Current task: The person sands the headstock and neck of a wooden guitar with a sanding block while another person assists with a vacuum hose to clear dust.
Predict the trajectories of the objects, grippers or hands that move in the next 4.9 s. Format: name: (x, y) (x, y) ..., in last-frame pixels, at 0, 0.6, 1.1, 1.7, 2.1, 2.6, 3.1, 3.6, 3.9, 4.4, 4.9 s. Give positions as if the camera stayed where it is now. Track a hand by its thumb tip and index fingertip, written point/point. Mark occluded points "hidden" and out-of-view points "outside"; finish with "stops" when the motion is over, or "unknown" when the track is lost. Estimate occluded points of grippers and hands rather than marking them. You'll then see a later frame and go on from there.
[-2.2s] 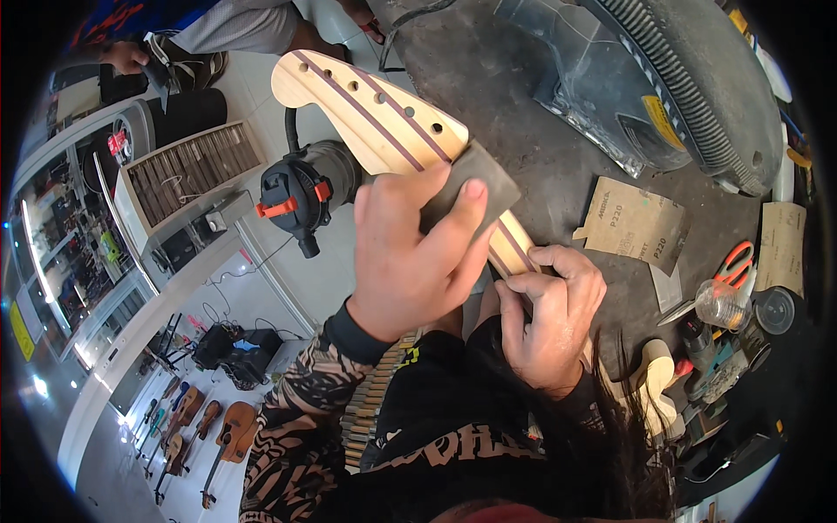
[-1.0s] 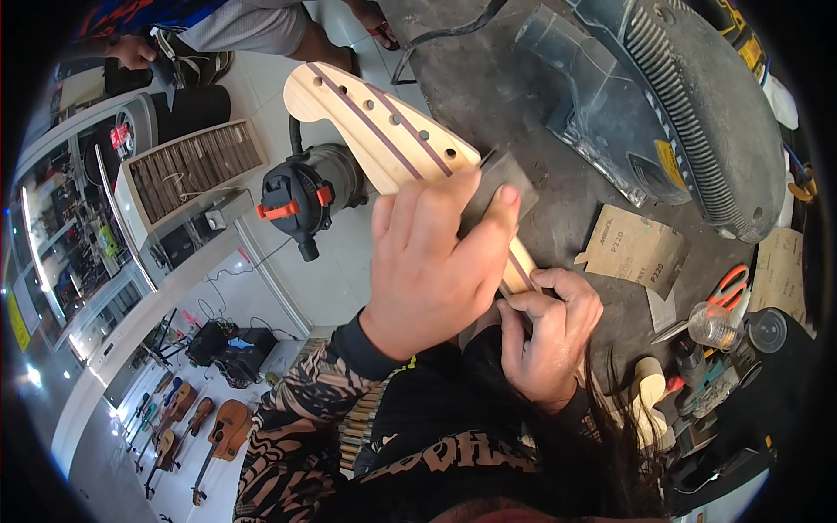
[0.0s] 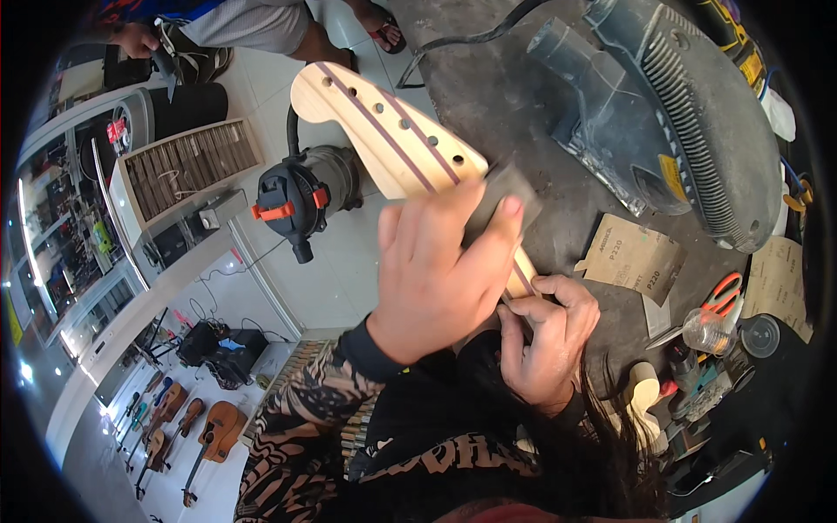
wooden guitar with striped neck and headstock: (432, 163) (450, 164) (488, 170) (498, 157) (519, 282) (560, 324) (550, 211) (530, 155) (530, 167) (539, 234) (555, 184)
dark gray sanding block: (502, 204) (489, 219) (431, 308) (358, 284) (404, 395) outside (498, 366) (540, 234) (547, 250) (543, 330) (568, 267)
left hand: (495, 242)/(509, 205) (485, 252)/(493, 225) (447, 335)/(418, 300) (330, 291)/(356, 266) (410, 413)/(381, 359) outside (506, 380)/(525, 366) (529, 261)/(556, 250) (533, 288)/(559, 268) (537, 355)/(556, 356) (545, 308)/(577, 283)
right hand: (507, 312)/(518, 301) (511, 308)/(525, 291) (510, 265)/(534, 200) (505, 228)/(535, 168) (515, 325)/(495, 306) (526, 446)/(538, 399) (535, 303)/(554, 280) (519, 311)/(552, 262) (516, 308)/(552, 273) (516, 338)/(534, 288) (541, 310)/(573, 273)

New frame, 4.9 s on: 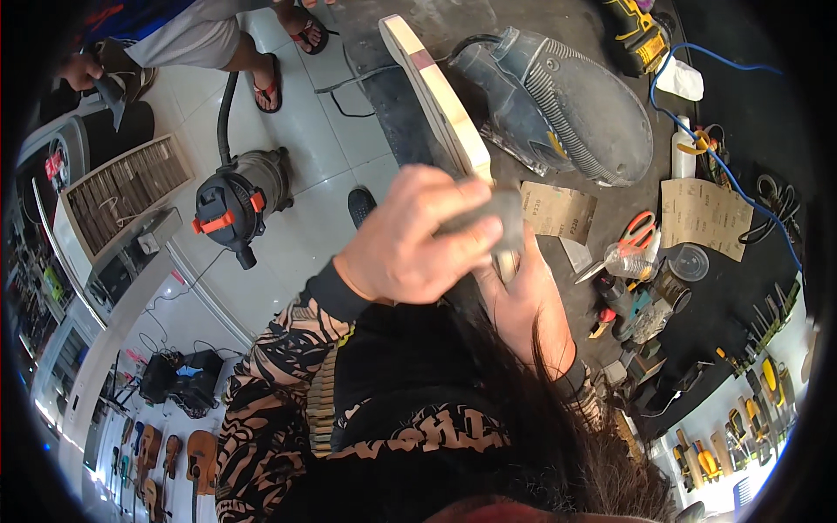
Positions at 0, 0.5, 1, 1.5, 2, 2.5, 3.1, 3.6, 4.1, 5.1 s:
wooden guitar with striped neck and headstock: (471, 160) (486, 203) (474, 205) (463, 194) (461, 191) (458, 190) (466, 190) (466, 190) (462, 200) (455, 186)
dark gray sanding block: (489, 220) (430, 159) (443, 169) (454, 138) (419, 134) (373, 183) (465, 294) (463, 279) (415, 174) (408, 94)
left hand: (477, 255)/(498, 228) (445, 190)/(446, 173) (439, 174)/(467, 193) (456, 156)/(475, 162) (443, 163)/(448, 164) (399, 224)/(348, 187) (444, 341)/(430, 271) (463, 328)/(450, 278) (407, 191)/(435, 188) (408, 124)/(412, 72)
right hand: (474, 259)/(496, 226) (468, 256)/(491, 224) (466, 256)/(487, 219) (460, 260)/(481, 218) (464, 258)/(485, 219) (462, 264)/(492, 213) (470, 342)/(494, 238) (485, 342)/(538, 209) (460, 257)/(477, 205) (464, 252)/(481, 203)

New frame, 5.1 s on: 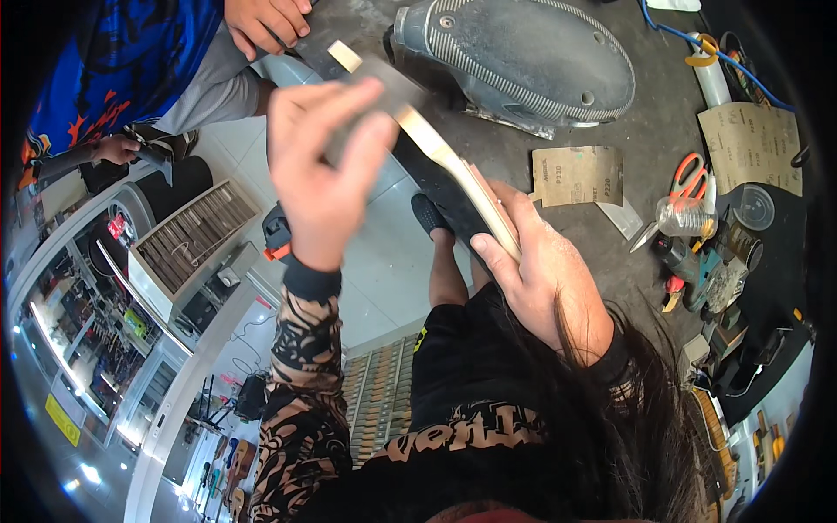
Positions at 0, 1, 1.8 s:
wooden guitar with striped neck and headstock: (460, 173) (478, 183) (452, 161)
dark gray sanding block: (375, 102) (416, 159) (322, 56)
left hand: (388, 128)/(369, 82) (433, 181)/(433, 143) (339, 58)/(330, 32)

